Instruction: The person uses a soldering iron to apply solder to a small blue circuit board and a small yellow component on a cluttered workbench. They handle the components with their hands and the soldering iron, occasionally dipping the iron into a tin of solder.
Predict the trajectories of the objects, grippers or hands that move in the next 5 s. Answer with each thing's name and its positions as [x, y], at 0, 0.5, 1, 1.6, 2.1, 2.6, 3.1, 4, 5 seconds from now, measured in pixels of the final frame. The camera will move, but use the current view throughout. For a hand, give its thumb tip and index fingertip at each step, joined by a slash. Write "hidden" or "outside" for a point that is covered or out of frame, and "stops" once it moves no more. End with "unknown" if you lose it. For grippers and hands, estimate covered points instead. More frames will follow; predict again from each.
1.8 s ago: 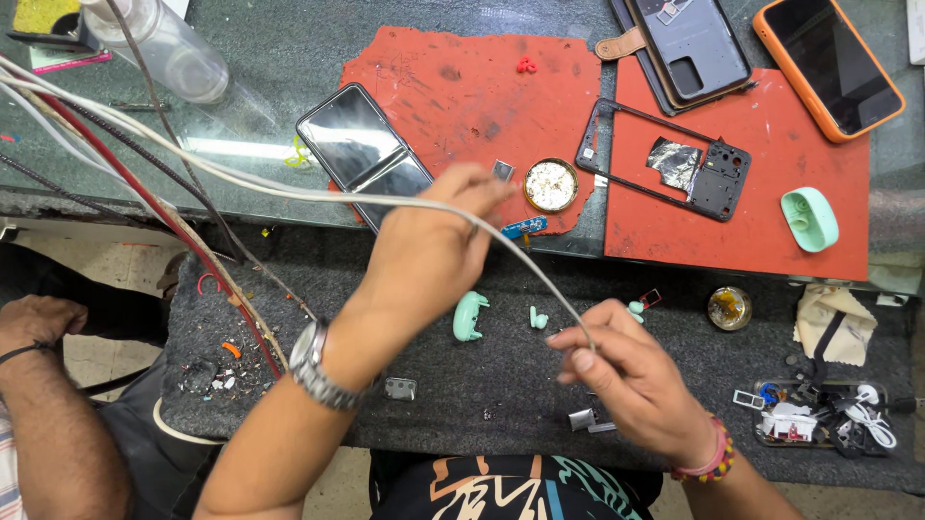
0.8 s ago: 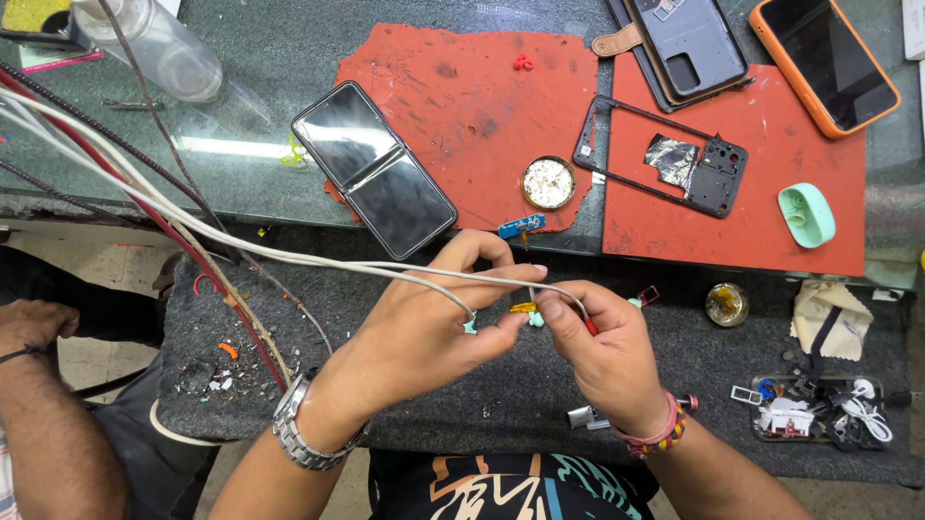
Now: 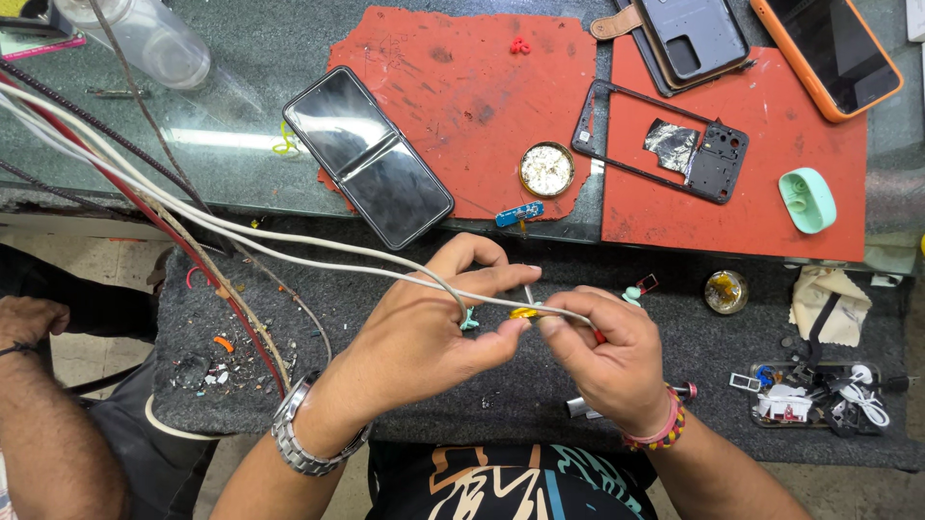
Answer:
small battery with yellow tape: [522, 303] [508, 301] [512, 309] [519, 328] [526, 346] [530, 354] [525, 354] [526, 359] [499, 333]
grey test lead with red clip: [311, 241] [348, 231] [366, 227] [378, 225] [359, 228] [325, 252] [323, 251] [309, 248] [288, 183]
white test lead with metal clip: [253, 246] [266, 218] [273, 220] [270, 206] [272, 224] [272, 242] stops
left hand: [517, 333]/[532, 274] [514, 332]/[511, 282] [519, 340]/[512, 292] [529, 360]/[515, 316] [532, 381]/[521, 331] [539, 391]/[527, 335] [533, 388]/[522, 335] [534, 395]/[523, 342] [521, 352]/[517, 312]
right hand: [557, 319]/[549, 309] [609, 340]/[570, 344] [568, 384]/[571, 365] [603, 355]/[623, 290] [594, 364]/[565, 350] [590, 386]/[560, 366] [574, 373]/[552, 356] [575, 379]/[549, 370] [493, 410]/[501, 397]

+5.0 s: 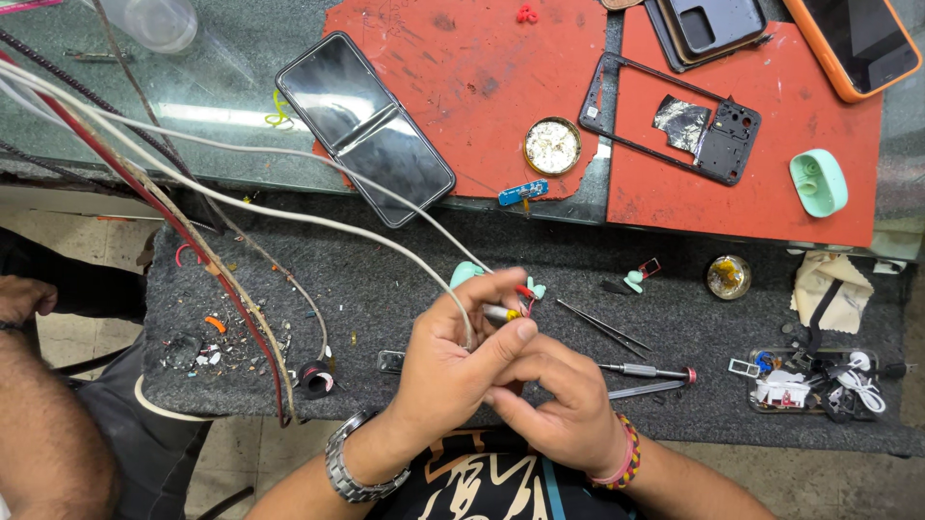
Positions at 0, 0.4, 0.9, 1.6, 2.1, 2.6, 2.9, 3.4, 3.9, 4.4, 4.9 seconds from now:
small battery with yellow tape: [502, 313] [514, 342] [506, 318] [513, 298] [481, 301] [483, 311] [484, 317] [486, 328] hidden hidden hidden
grey test lead with red clip: [282, 152] [284, 163] [281, 161] [281, 164] [279, 174] [280, 143] [280, 141] [278, 146] [279, 143] [282, 144] [279, 152]
white test lead with metal clip: [260, 209] [262, 207] [259, 217] [267, 203] [272, 266] [273, 236] [273, 232] [272, 245] [273, 244] [275, 240] [273, 259]
left hand: [524, 333]/[521, 293] [529, 363]/[518, 333] [514, 333]/[500, 321] [452, 325]/[522, 283] [501, 327]/[504, 286] [512, 336]/[514, 319] [520, 337]/[518, 321] [523, 339]/[519, 322] [524, 342]/[527, 328] [527, 344]/[525, 327] [533, 352]/[521, 334]
right hand: [494, 392]/[503, 379] [543, 354]/[544, 323] [534, 334]/[540, 326] [474, 368]/[480, 341] [561, 331]/[558, 321] [571, 328]/[559, 320] [571, 332]/[568, 303] [560, 364]/[552, 333] [544, 355]/[542, 327] [558, 362]/[555, 335] [549, 365]/[545, 343]

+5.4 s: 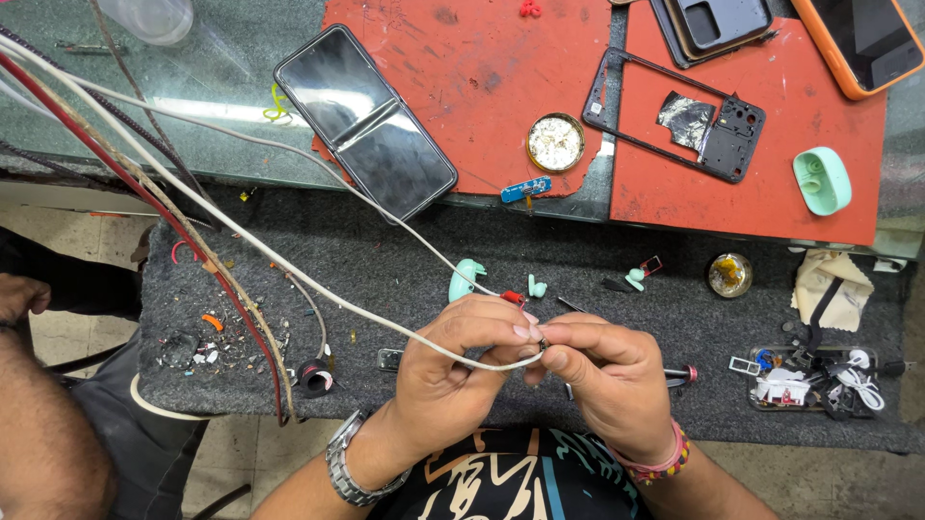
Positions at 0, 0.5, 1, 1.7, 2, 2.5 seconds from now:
grey test lead with red clip: [282, 147] [284, 146] [280, 148] [278, 149] [261, 179] [205, 176]
white test lead with metal clip: [275, 257] [276, 263] [273, 264] [271, 261] [239, 247] [190, 198]
left hand: [530, 348]/[521, 335] [534, 359]/[524, 347] [528, 362]/[525, 349] [520, 354]/[515, 337] [458, 327]/[455, 310] [359, 293]/[352, 264]
right hand: [553, 358]/[539, 337] [552, 370]/[548, 347] [559, 371]/[556, 350] [551, 360]/[543, 341] [557, 332]/[535, 329] [551, 329]/[538, 322]

